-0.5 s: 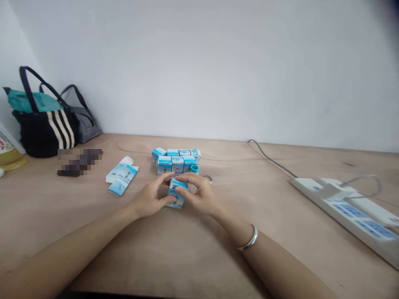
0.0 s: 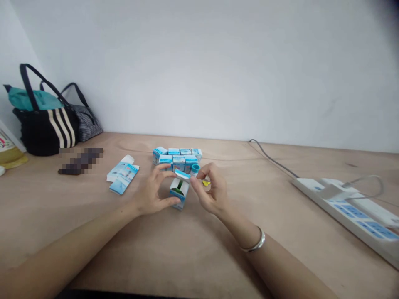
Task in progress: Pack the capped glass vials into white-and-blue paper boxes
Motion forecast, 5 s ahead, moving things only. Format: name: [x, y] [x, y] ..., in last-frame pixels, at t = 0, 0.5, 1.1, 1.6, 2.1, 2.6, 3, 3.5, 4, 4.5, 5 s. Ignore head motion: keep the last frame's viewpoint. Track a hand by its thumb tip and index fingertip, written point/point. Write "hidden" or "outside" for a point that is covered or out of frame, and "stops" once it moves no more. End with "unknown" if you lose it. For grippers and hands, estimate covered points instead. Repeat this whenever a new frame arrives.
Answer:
white-and-blue paper box: [178, 193] [175, 195] [177, 198] [177, 203] [175, 201] [172, 198] [167, 200] [162, 198] [181, 204] [179, 201] [178, 200]
green-capped glass vial: [180, 187] [179, 189] [177, 193] [186, 193] [193, 193] [201, 193] [202, 185] [189, 176] stops
metal hose clamp with yellow tab: hidden hidden hidden hidden hidden [194, 192] [194, 192] [198, 193] [216, 194] [219, 189] [219, 189]
left hand: [178, 199]/[177, 174] [177, 204]/[179, 174] [173, 206]/[176, 184] [175, 206]/[188, 190] [174, 204]/[185, 191] [169, 200]/[182, 184] [167, 203]/[180, 188] [162, 204]/[175, 178] [181, 220]/[188, 197] [170, 211]/[174, 181] [160, 191]/[172, 186]
right hand: [194, 176]/[198, 181] [179, 191]/[181, 188] [182, 194]/[179, 193] [185, 202]/[184, 204] [182, 200]/[183, 203] [209, 187]/[208, 188] [210, 180]/[210, 182] [195, 185]/[200, 186] [211, 180]/[213, 183] [187, 207]/[186, 197] [191, 207]/[186, 196]

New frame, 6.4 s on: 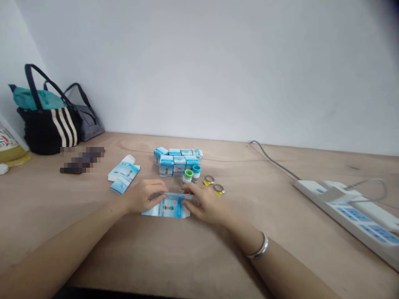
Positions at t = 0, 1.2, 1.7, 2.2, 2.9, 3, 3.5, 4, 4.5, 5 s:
white-and-blue paper box: [170, 206] [137, 186] stops
white-and-blue paper box: [166, 165] [167, 167] [176, 194] [179, 199] [179, 199] [178, 200] [171, 196] [171, 203] stops
blue-capped glass vial: hidden hidden hidden [179, 195] [178, 197] [179, 196] [174, 193] [189, 196] [203, 198] [198, 185]
metal hose clamp with yellow tab: hidden hidden hidden hidden hidden hidden hidden hidden [208, 210] [219, 212]
left hand: [165, 195]/[168, 196] [167, 172]/[167, 158] [175, 202]/[178, 184] [175, 208]/[170, 185] [180, 210]/[182, 188] [179, 208]/[179, 186] [173, 201]/[171, 180] [178, 208]/[183, 187] [178, 210]/[183, 188] [175, 211]/[181, 187]
right hand: [186, 200]/[183, 193] [182, 207]/[180, 203] [177, 204]/[178, 182] [186, 177]/[183, 180] [178, 202]/[180, 196] [180, 200]/[183, 195] [184, 192]/[185, 194] [185, 204]/[189, 210] [213, 194]/[217, 197] [204, 182]/[206, 178]

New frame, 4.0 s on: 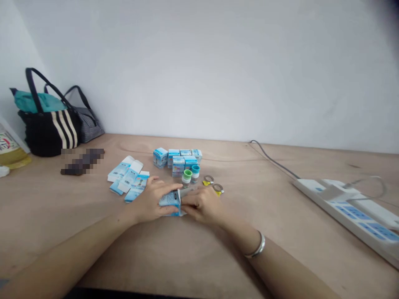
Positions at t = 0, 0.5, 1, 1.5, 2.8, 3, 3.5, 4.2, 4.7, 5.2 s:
white-and-blue paper box: [170, 203] [171, 203] [171, 203] [170, 204] [175, 200] [174, 200] [174, 205] [173, 205] [169, 203] [138, 186]
blue-capped glass vial: [188, 195] [202, 198] [197, 185] [198, 182] stops
metal hose clamp with yellow tab: hidden [207, 210] [219, 211] [216, 210] [214, 185] stops
left hand: [177, 208]/[182, 187] [178, 210]/[182, 188] [174, 211]/[181, 187] [171, 208]/[172, 193] [171, 196]/[174, 182] [167, 191]/[173, 185] [166, 213]/[175, 194] [170, 195]/[177, 192] [165, 194]/[171, 192] [131, 171]/[122, 165]
right hand: [184, 203]/[188, 210] [212, 194]/[216, 196] [203, 182]/[206, 178] [222, 221]/[218, 201] [175, 210]/[182, 203] [177, 211]/[183, 203] [179, 215]/[172, 196] [187, 194]/[183, 194] [180, 202]/[181, 186] [180, 209]/[180, 206]

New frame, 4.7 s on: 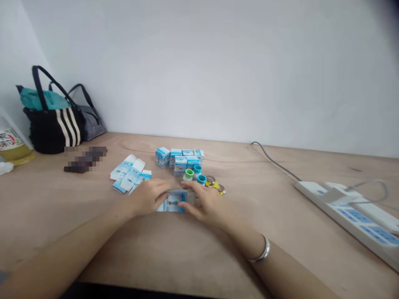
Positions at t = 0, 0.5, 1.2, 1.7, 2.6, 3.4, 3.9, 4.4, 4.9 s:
white-and-blue paper box: [173, 201] [144, 183] stops
white-and-blue paper box: [163, 156] [163, 156] [163, 151] [178, 191] [183, 197] [182, 197] [183, 198] [174, 197] [174, 204]
green-capped glass vial: hidden hidden hidden hidden [183, 195] [182, 192] [184, 194] [184, 192] [189, 183]
left hand: [167, 193]/[173, 191] [134, 170]/[125, 163] [164, 153]/[160, 141] [181, 199]/[178, 182] [179, 205]/[179, 178] [181, 205]/[181, 183] [180, 205]/[181, 184] [176, 199]/[186, 179] [170, 209]/[185, 194]
right hand: [183, 201]/[183, 186] [182, 209]/[182, 206] [181, 209]/[179, 206] [180, 203]/[179, 180] [191, 176]/[191, 171] [187, 189]/[188, 191] [190, 198]/[186, 196] [193, 190]/[192, 191] [199, 181]/[199, 182]

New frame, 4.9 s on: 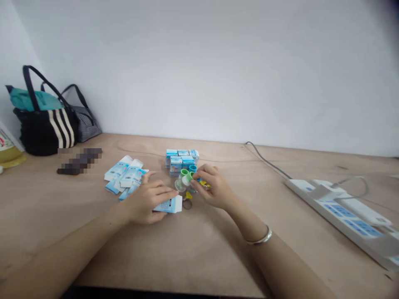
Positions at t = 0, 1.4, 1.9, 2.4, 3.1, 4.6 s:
white-and-blue paper box: [168, 203] [169, 189] [168, 187] [175, 197] [173, 197] [157, 180]
green-capped glass vial: [183, 183] [171, 172] [171, 172] [171, 172] [171, 172] hidden
metal hose clamp with yellow tab: [188, 201] [204, 182] stops
left hand: [165, 209]/[179, 194] [162, 194]/[173, 184] [162, 193]/[167, 168] [171, 200]/[172, 178] [168, 204]/[174, 186] [149, 174]/[152, 169]
right hand: [193, 180]/[193, 181] [208, 184]/[209, 189] [194, 176]/[196, 178] [179, 205]/[180, 198] [179, 207]/[180, 197] [180, 193]/[183, 174]

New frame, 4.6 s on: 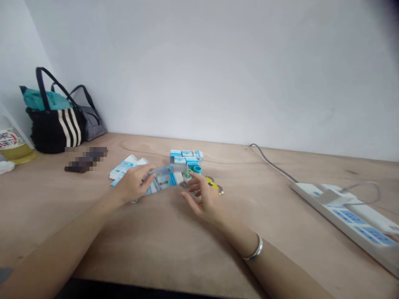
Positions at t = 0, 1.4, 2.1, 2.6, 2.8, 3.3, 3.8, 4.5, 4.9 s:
white-and-blue paper box: [162, 179] [131, 173] stops
white-and-blue paper box: [180, 162] [180, 162] [178, 164] [167, 189] [173, 187] [182, 193] [183, 194] [182, 197] [175, 192]
green-capped glass vial: [187, 175] [187, 175] [184, 178] [166, 166] stops
blue-capped glass vial: hidden [198, 183] [196, 182] [173, 172] stops
green-capped glass vial: hidden [167, 163] [162, 163] [158, 162] stops
left hand: [153, 174]/[157, 169] [168, 166]/[170, 155] [176, 169]/[175, 157] [168, 191]/[169, 177] [173, 192]/[173, 174] [181, 202]/[177, 184] [179, 207]/[176, 180] [182, 207]/[185, 183] [181, 199]/[181, 179]
right hand: [184, 193]/[187, 175] [194, 187]/[198, 184] [193, 188]/[197, 186] [182, 188]/[176, 178] [182, 179]/[176, 178] [180, 191]/[181, 184] [189, 171]/[188, 170] [185, 189]/[192, 192] [186, 194]/[183, 192]

